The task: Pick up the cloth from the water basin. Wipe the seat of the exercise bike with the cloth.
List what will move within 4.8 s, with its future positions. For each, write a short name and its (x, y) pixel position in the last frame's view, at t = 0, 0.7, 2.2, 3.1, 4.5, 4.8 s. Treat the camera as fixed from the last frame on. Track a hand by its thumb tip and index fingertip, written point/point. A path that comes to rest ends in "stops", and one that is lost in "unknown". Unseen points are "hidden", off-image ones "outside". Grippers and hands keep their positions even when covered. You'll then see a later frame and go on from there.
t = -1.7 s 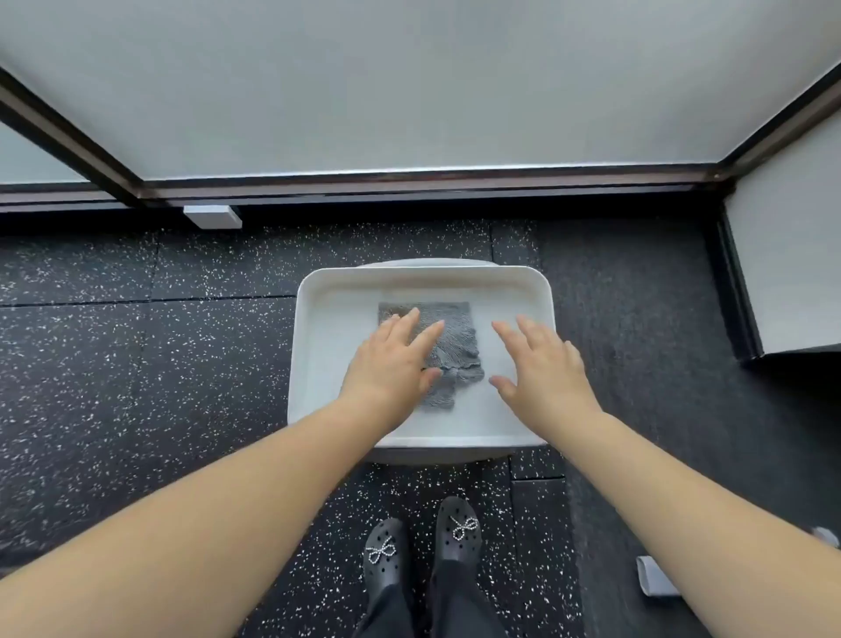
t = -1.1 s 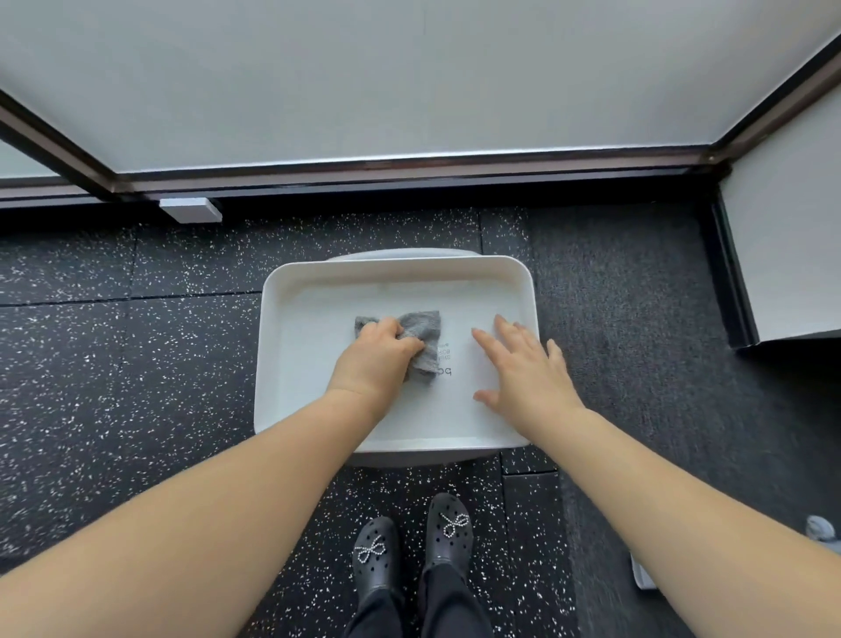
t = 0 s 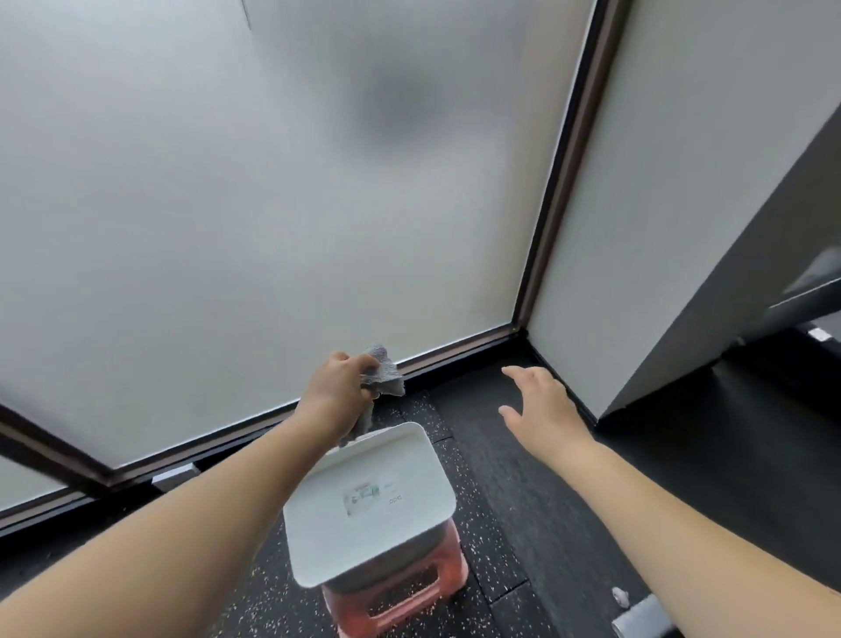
gray cleaning cloth: (376, 381) (642, 557) hidden hidden hidden hidden
left hand: (361, 388)/(373, 364) (618, 574)/(647, 515) unknown
right hand: (502, 404)/(506, 367) outside unknown

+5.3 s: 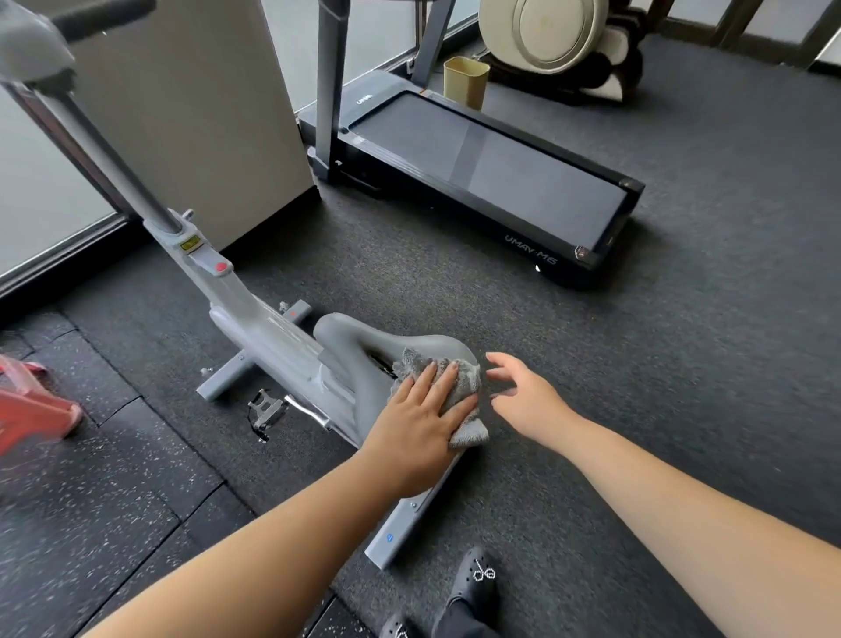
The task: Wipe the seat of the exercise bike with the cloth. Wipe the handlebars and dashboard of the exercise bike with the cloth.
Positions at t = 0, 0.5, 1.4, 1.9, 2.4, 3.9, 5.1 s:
gray cleaning cloth: (442, 389) (336, 398) (332, 325) (383, 345) (425, 352) (377, 410) (552, 207)
left hand: (461, 438)/(476, 389) (351, 392)/(356, 400) (345, 312)/(314, 318) (395, 312)/(380, 332) (487, 367)/(474, 354) (403, 412)/(361, 390) (546, 184)/(537, 184)
right hand: (498, 401)/(485, 356) (472, 417)/(473, 363) (451, 393)/(447, 329) (454, 397)/(446, 350) (514, 361)/(489, 347) (462, 378)/(454, 336) (565, 193)/(565, 183)

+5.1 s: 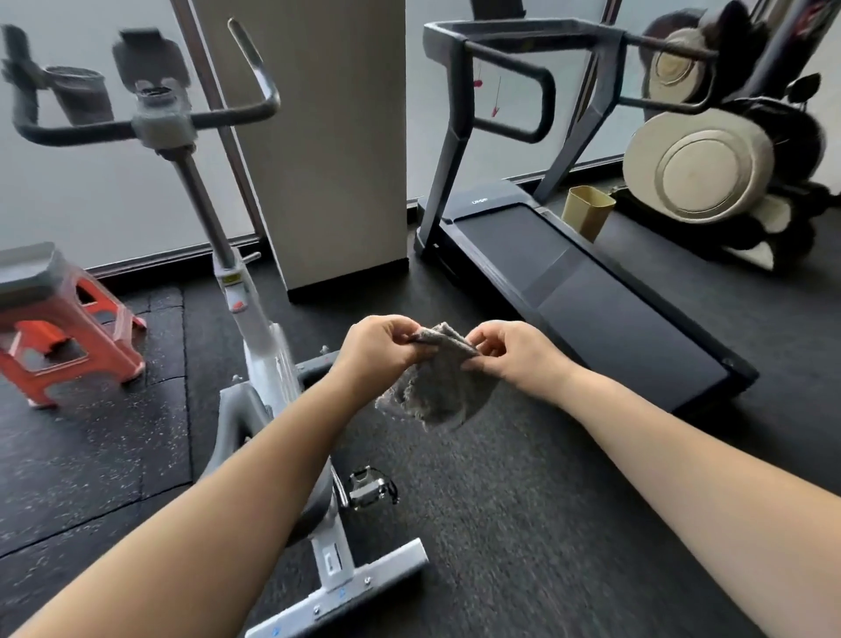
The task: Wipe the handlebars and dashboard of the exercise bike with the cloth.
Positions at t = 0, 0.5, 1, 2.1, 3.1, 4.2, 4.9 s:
gray cleaning cloth: (436, 376) (422, 245) (384, 172) (252, 61) (269, 88) (247, 55) (261, 52)
left hand: (435, 351)/(428, 347) (412, 227)/(407, 221) (371, 155)/(366, 150) (251, 54)/(241, 48) (273, 71)/(257, 81) (237, 32)/(233, 37) (277, 51)/(266, 42)
right hand: (459, 367)/(461, 356) (436, 219)/(435, 202) (404, 154)/(403, 142) (287, 70)/(285, 64) (254, 45)/(247, 40) (259, 46)/(246, 39) (265, 48)/(251, 40)

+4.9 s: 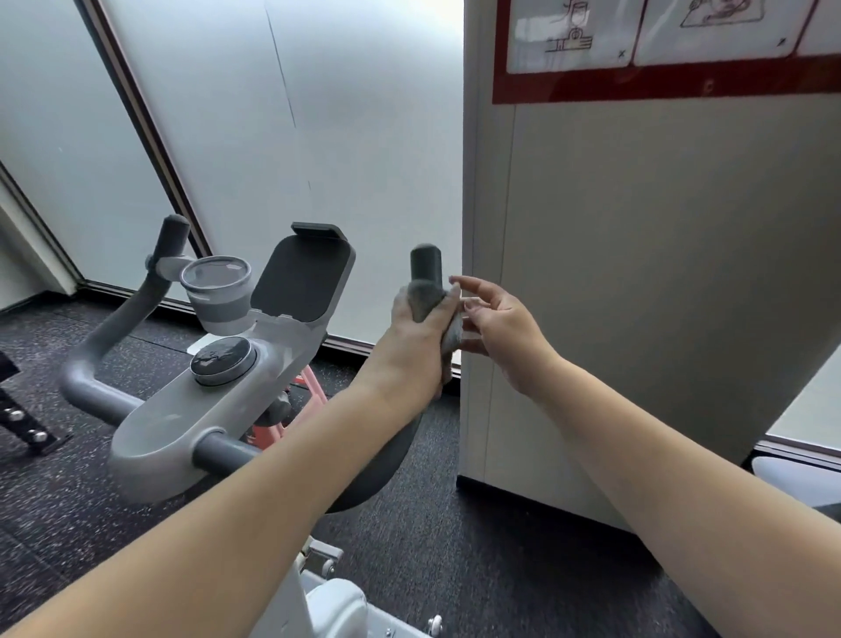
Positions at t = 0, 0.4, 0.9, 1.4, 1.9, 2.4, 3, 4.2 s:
gray cleaning cloth: (439, 321) (408, 374) (426, 357) (424, 323) (409, 412) (384, 486) (293, 481) (316, 486)
left hand: (476, 326)/(469, 295) (414, 359)/(436, 323) (441, 340)/(424, 337) (443, 300)/(429, 304) (407, 423)/(425, 360) (429, 439)/(422, 378) (288, 520)/(322, 449) (318, 538)/(355, 455)
right hand: (467, 299)/(448, 279) (432, 256)/(424, 253) (425, 262)/(420, 258) (427, 261)/(422, 255) (422, 276)/(431, 250) (408, 347)/(419, 332) (382, 395)/(391, 398) (384, 400)/(410, 401)

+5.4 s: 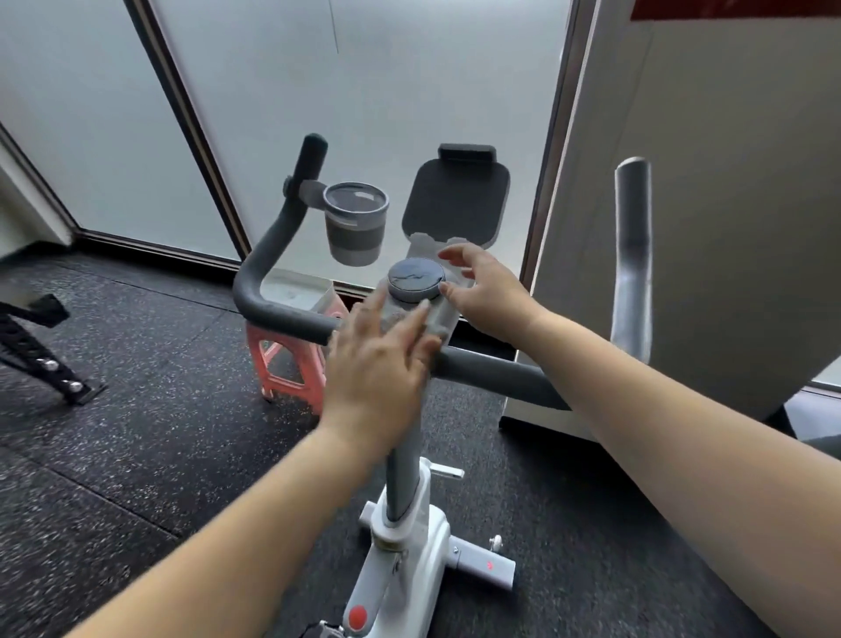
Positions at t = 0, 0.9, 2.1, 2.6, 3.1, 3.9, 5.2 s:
gray cleaning cloth: (402, 324) (386, 305) (366, 283) (435, 268) (392, 276) (432, 264) (307, 245)
left hand: (428, 331)/(426, 301) (388, 282)/(373, 276) (363, 277)/(373, 268) (444, 275)/(455, 261) (392, 279)/(401, 268) (435, 278)/(454, 259) (300, 234)/(317, 213)
right hand: (438, 282)/(438, 254) (430, 280)/(431, 253) (431, 294)/(435, 251) (425, 305)/(445, 230) (425, 305)/(445, 235) (422, 306)/(444, 231) (422, 277)/(430, 239)

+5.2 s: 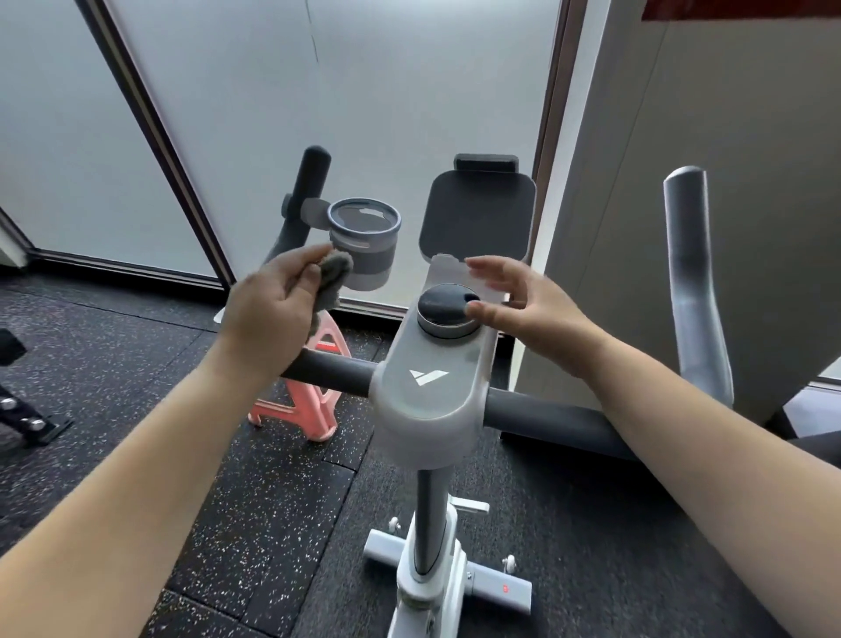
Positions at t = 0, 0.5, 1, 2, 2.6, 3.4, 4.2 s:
gray cleaning cloth: (326, 279) (341, 360) (292, 326) (267, 219) (239, 306) (281, 233) (294, 222)
left hand: (318, 267)/(337, 241) (336, 362)/(359, 339) (289, 324)/(305, 301) (251, 191)/(241, 203) (237, 289)/(241, 266) (273, 224)/(282, 216) (291, 214)/(282, 193)
right hand: (463, 310)/(464, 264) (422, 291)/(423, 271) (424, 275)/(421, 271) (355, 222)/(356, 188) (343, 241)/(346, 194) stops

